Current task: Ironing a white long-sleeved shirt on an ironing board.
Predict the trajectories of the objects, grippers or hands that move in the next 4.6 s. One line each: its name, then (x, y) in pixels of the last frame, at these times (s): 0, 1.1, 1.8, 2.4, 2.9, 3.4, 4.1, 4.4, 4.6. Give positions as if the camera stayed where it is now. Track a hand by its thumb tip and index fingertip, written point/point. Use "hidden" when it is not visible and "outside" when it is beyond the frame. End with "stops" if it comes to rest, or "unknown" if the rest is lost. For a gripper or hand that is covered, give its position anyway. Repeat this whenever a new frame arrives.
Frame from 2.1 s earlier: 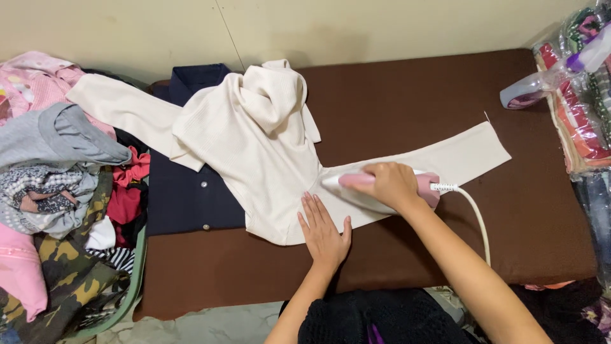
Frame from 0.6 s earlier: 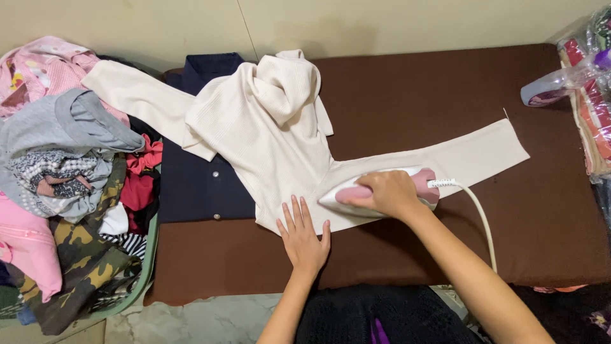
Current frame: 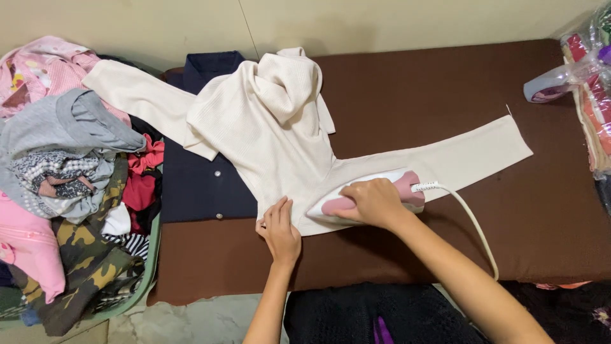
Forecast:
pink and white iron: (368, 200) (365, 202) (397, 196) (414, 185) (399, 177) (398, 183) (418, 185) (410, 189) (405, 181)
left hand: (286, 221)/(289, 201) (285, 222)/(291, 205) (298, 217)/(295, 204) (363, 213)/(329, 185) (366, 217)/(329, 187) (367, 217)/(328, 188) (365, 217)/(328, 188) (361, 216)/(326, 189) (350, 219)/(316, 193)
right hand: (330, 213)/(344, 195) (329, 205)/(348, 202) (367, 191)/(383, 195) (382, 170)/(399, 170) (361, 170)/(386, 166) (359, 177)/(388, 177) (383, 185)/(403, 177) (377, 180)/(398, 177) (368, 169)/(391, 177)

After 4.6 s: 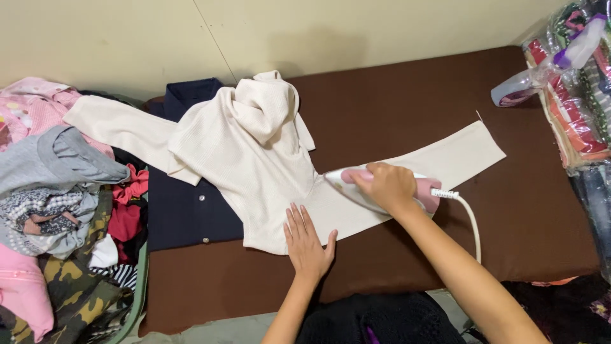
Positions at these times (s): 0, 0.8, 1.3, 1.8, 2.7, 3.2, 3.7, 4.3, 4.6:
pink and white iron: (384, 188) (371, 204) (352, 209) (416, 198) (477, 179) (474, 166) (461, 153) (450, 163) (446, 177)
left hand: (335, 230)/(300, 208) (299, 233)/(283, 215) (288, 238)/(282, 218) (326, 217)/(314, 200) (359, 210)/(335, 186) stops
right hand: (347, 181)/(371, 185) (335, 216)/(356, 205) (312, 221)/(339, 214) (380, 194)/(402, 189) (484, 170)/(500, 156) (481, 154)/(499, 144) (469, 149)/(484, 143) (459, 159)/(474, 152) (458, 175)/(468, 171)

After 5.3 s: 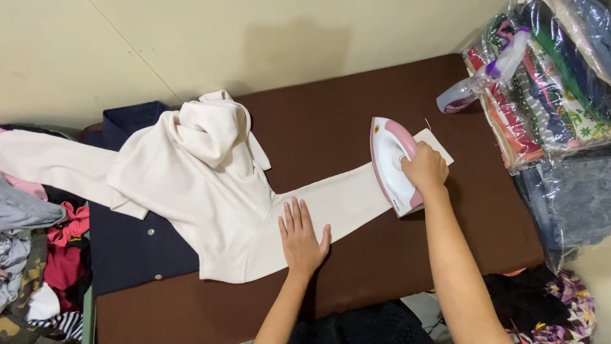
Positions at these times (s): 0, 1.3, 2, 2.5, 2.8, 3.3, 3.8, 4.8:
pink and white iron: (397, 165) (379, 188) (375, 216) (365, 197) (364, 196) (365, 211) (362, 208) (356, 207)
right hand: (405, 164)/(416, 158) (387, 185)/(396, 180) (387, 214)/(393, 208) (375, 194)/(381, 186) (371, 192)/(378, 186) (370, 205)/(378, 202) (368, 202)/(376, 197) (366, 204)/(371, 194)

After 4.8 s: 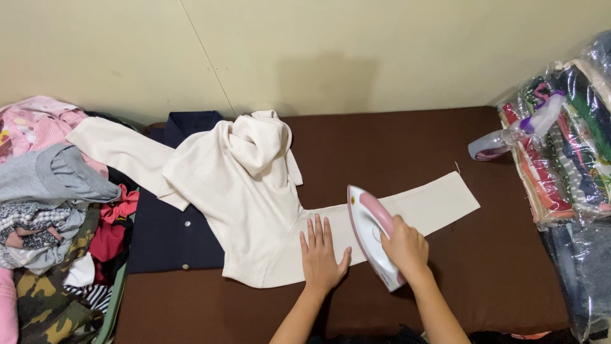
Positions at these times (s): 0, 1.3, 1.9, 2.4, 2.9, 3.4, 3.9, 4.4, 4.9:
pink and white iron: (376, 236) (375, 224) (374, 223) (378, 227) (393, 222) (377, 226) (360, 230) (358, 230) (343, 244)
left hand: (348, 247)/(323, 220) (345, 245)/(321, 220) (344, 246)/(321, 221) (345, 248)/(320, 223) (329, 261)/(299, 234) (334, 265)/(299, 235) (333, 265)/(298, 235) (326, 264)/(294, 238) (274, 269)/(267, 252)
right hand: (386, 235)/(392, 227) (386, 221)/(391, 213) (383, 221)/(390, 213) (390, 222)/(395, 212) (387, 212)/(402, 213) (368, 229)/(376, 224) (344, 232)/(360, 220) (342, 225)/(363, 222) (322, 262)/(340, 251)

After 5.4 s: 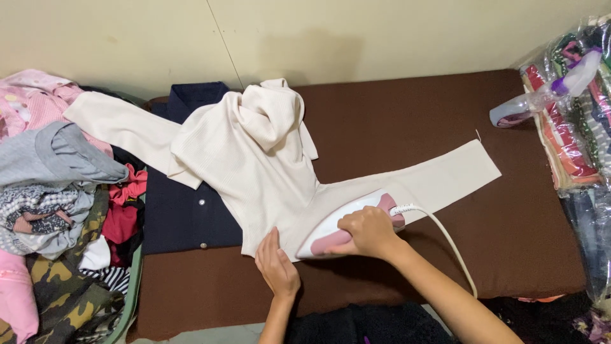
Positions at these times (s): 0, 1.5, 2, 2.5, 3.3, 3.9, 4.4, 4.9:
pink and white iron: (351, 227) (433, 195) (493, 192) (546, 209) (546, 203) stops
white long-sleeved shirt: (256, 172) (256, 172) (256, 172) (254, 172) (223, 93) (416, 116) (412, 116) (401, 112)
left hand: (278, 248)/(276, 229) (349, 226)/(328, 201) (349, 226)/(327, 201) (292, 255)/(293, 239) (280, 5)/outside (341, 189)/(325, 171) (290, 210)/(275, 205) (286, 209)/(281, 212)
right hand: (324, 244)/(351, 230) (410, 200)/(427, 183) (491, 170)/(510, 171) (527, 180)/(553, 181) (328, 203)/(312, 180) (398, 228)/(387, 223) (482, 200)/(499, 201) (420, 134)/(447, 115)

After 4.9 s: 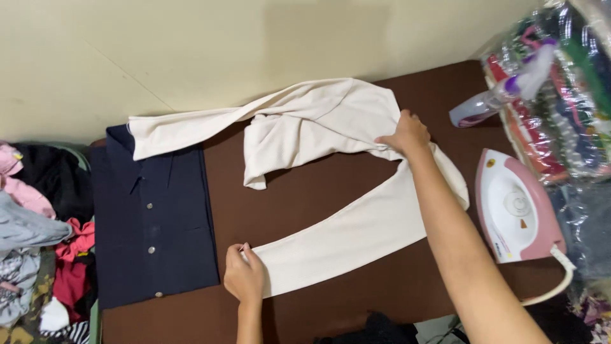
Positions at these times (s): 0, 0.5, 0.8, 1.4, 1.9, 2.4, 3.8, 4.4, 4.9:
white long-sleeved shirt: (353, 124) (365, 110) (365, 109) (365, 113) (360, 112) stops
clear spray bottle with purple nozzle: (500, 94) (500, 94) (500, 94) (500, 94) (479, 87) (416, 100) (351, 295) (450, 291) (494, 119)
left hand: (245, 244)/(242, 248) (235, 235)/(226, 237) (232, 247)/(233, 256) (266, 242)/(244, 227) (281, 248)/(253, 230) (282, 246)/(254, 227) (239, 263)/(224, 248) (299, 237)/(278, 217) (307, 236)/(280, 216)
right hand: (380, 141)/(406, 117) (433, 143)/(441, 127) (444, 183)/(454, 185) (446, 181)/(449, 179) (477, 78)/(503, 67) (423, 101)/(431, 86) (326, 283)/(327, 272) (433, 263)/(428, 252) (511, 92)/(523, 85)

